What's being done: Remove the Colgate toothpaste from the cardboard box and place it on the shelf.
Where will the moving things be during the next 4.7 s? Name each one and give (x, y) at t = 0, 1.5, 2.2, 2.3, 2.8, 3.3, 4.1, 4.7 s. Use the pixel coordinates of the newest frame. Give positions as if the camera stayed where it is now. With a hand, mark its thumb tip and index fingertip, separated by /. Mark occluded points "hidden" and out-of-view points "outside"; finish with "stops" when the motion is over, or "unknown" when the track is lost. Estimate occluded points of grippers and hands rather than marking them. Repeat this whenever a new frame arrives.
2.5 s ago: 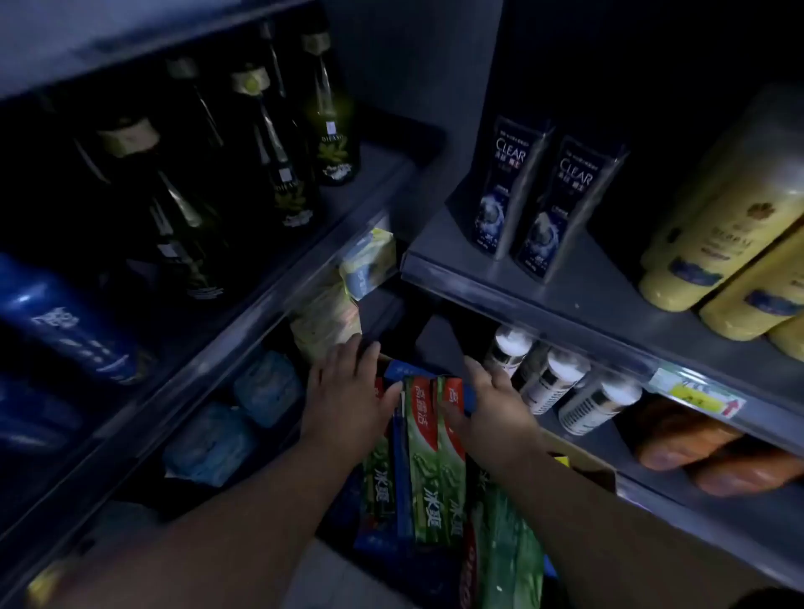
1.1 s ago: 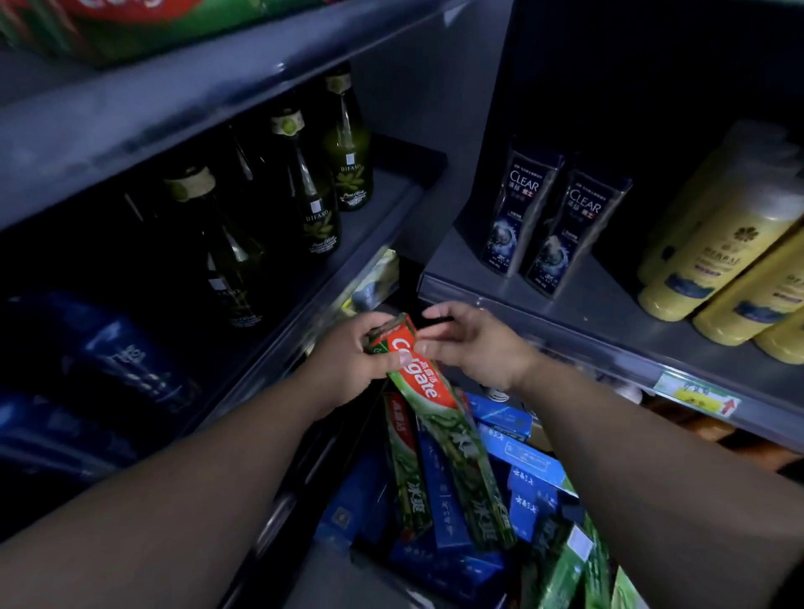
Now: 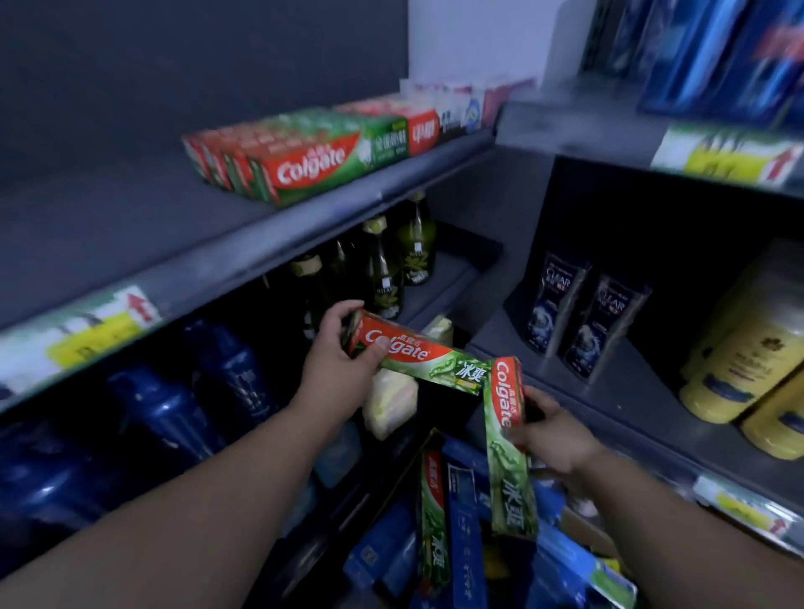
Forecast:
red and green Colgate toothpaste box: (421, 355) outside outside outside outside outside stops
red and green Colgate toothpaste box: (509, 446) outside (33, 229) (34, 225) (18, 210) (12, 202) stops
left hand: (387, 338)/(371, 301) outside outside outside outside outside (507, 519)/(485, 458) outside/(542, 608)
right hand: (504, 434)/(518, 387) outside (69, 205)/outside (67, 203)/outside (10, 186)/outside (108, 179)/(113, 82) (602, 555)/(628, 506) outside

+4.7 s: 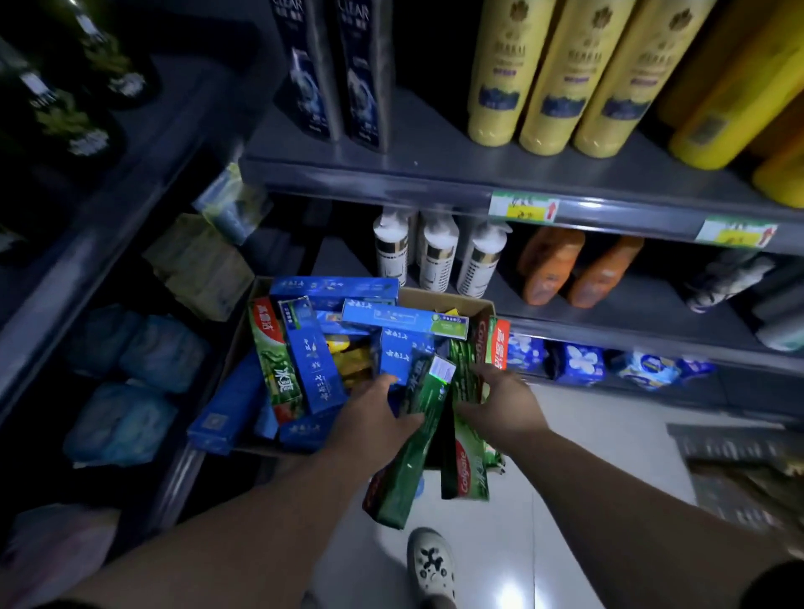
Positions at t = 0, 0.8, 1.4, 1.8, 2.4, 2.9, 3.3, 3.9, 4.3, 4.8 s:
red and green Colgate toothpaste box: (412, 442) (356, 364) hidden hidden hidden hidden hidden hidden hidden hidden
red and green Colgate toothpaste box: (465, 427) (434, 362) hidden hidden hidden hidden hidden hidden hidden hidden
left hand: (425, 410)/(392, 370) (373, 343)/(356, 328) unknown
right hand: (457, 404)/(471, 361) (422, 342)/(431, 341) unknown

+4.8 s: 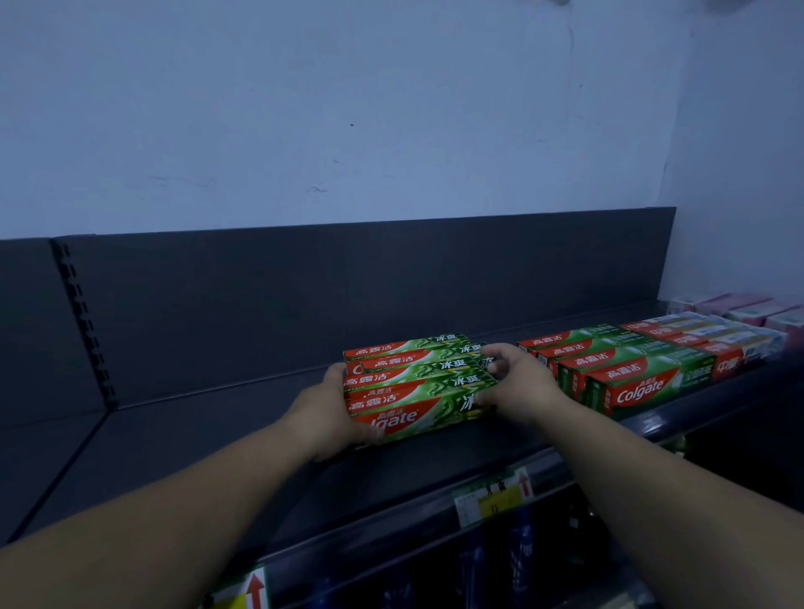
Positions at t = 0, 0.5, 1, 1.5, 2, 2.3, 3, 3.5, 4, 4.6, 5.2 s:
red and green Colgate toothpaste box: (422, 407) (451, 395) stops
left hand: (388, 433)/(353, 362) (430, 406)/(391, 340) (500, 434)/(470, 340) outside/(767, 575) outside outside outside outside outside outside outside
right hand: (471, 398)/(478, 349) (491, 391)/(502, 345) (515, 415)/(547, 364) outside outside outside outside outside outside outside outside

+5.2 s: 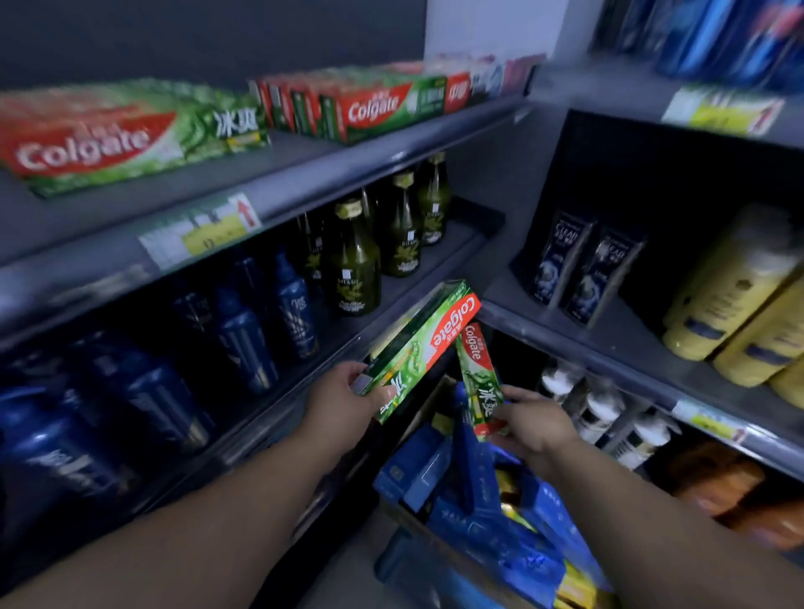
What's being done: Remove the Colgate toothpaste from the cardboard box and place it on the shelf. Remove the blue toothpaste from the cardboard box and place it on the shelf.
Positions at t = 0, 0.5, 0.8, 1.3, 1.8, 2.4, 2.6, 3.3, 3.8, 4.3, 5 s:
red and green Colgate toothpaste box: (418, 348) (429, 197) (191, 41) (84, 175) (96, 159) (118, 130) (140, 130) (139, 145) stops
red and green Colgate toothpaste box: (480, 379) (533, 229) (443, 155) (257, 123) (203, 169) (174, 169) (193, 161) (212, 151) stops
left hand: (396, 385)/(370, 368) (414, 249)/(356, 222) (116, 84)/(42, 71) outside outside (24, 161)/outside (65, 164)/(9, 124) (426, 203)/(370, 116) (565, 342)/(519, 275) (498, 450)/(463, 409) (460, 460)/(443, 430)
right hand: (496, 414)/(491, 395) (569, 303)/(564, 265) (522, 227)/(510, 172) (366, 134)/(314, 68) (282, 113)/(225, 88) (225, 141)/(228, 100) (230, 130)/(237, 89) (453, 214)/(480, 153) (614, 353)/(644, 294) (573, 478)/(591, 435) (468, 481)/(488, 446)

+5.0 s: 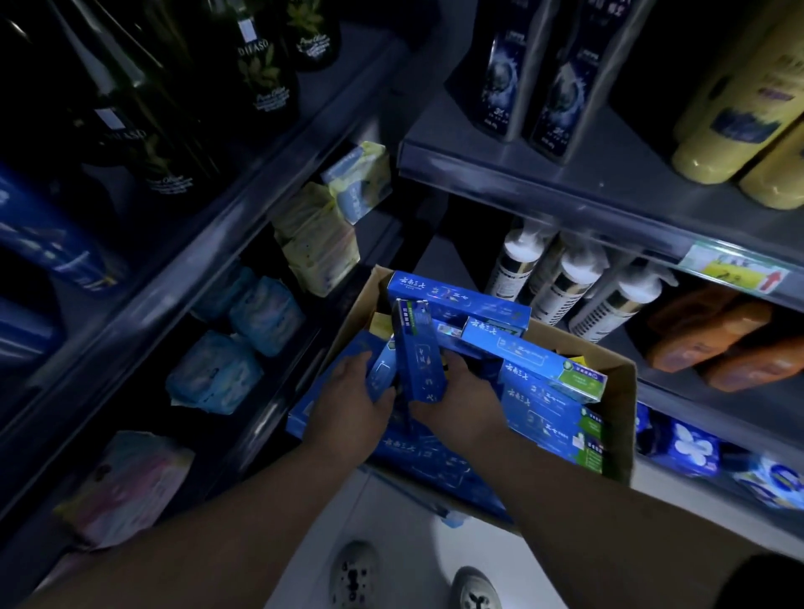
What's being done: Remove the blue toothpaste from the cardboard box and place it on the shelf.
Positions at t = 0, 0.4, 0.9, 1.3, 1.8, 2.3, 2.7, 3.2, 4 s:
blue toothpaste box: (418, 358) (402, 346) (419, 366) (420, 366) (413, 321) hidden hidden hidden hidden
blue toothpaste box: (533, 358) (533, 358) (520, 350) (524, 348) (541, 291) hidden hidden hidden hidden
left hand: (393, 382)/(369, 344) (423, 367)/(408, 349) (425, 362)/(417, 350) (425, 366)/(413, 346) (414, 325)/(386, 298) outside unknown
right hand: (409, 404)/(433, 351) (407, 411)/(430, 357) (573, 383)/(558, 342) (584, 383)/(570, 346) (576, 342)/(567, 316) (450, 90)/(371, 64) unknown

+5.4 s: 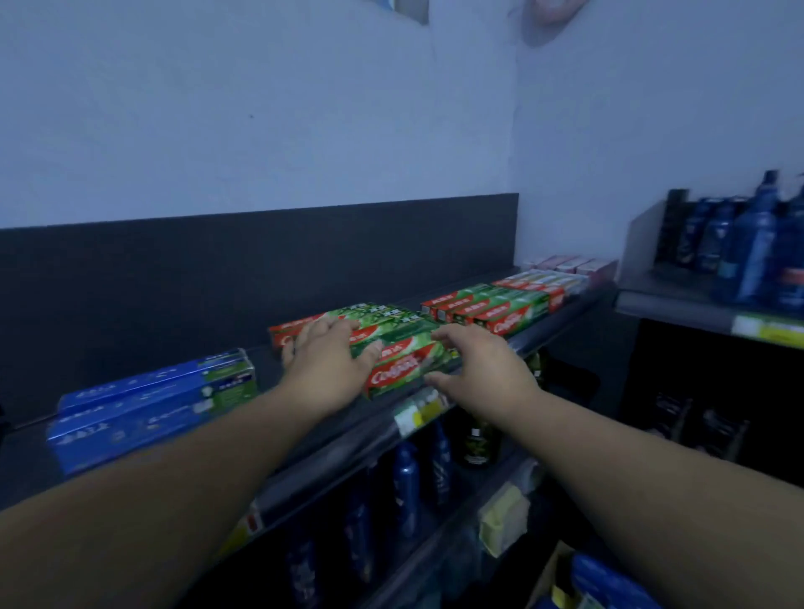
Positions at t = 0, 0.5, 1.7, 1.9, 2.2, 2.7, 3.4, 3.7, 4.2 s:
blue toothpaste box: outside outside outside outside outside outside outside outside (679, 428)
blue toothpaste box: outside outside outside outside outside outside outside outside (618, 465)
left hand: (377, 339)/(355, 318) (723, 459)/(670, 412) outside outside outside outside outside (652, 598)/(625, 586) (536, 439)/(518, 440)
right hand: (422, 372)/(430, 330) (770, 501)/(772, 435) outside outside outside outside outside outside (717, 487)/(718, 442)

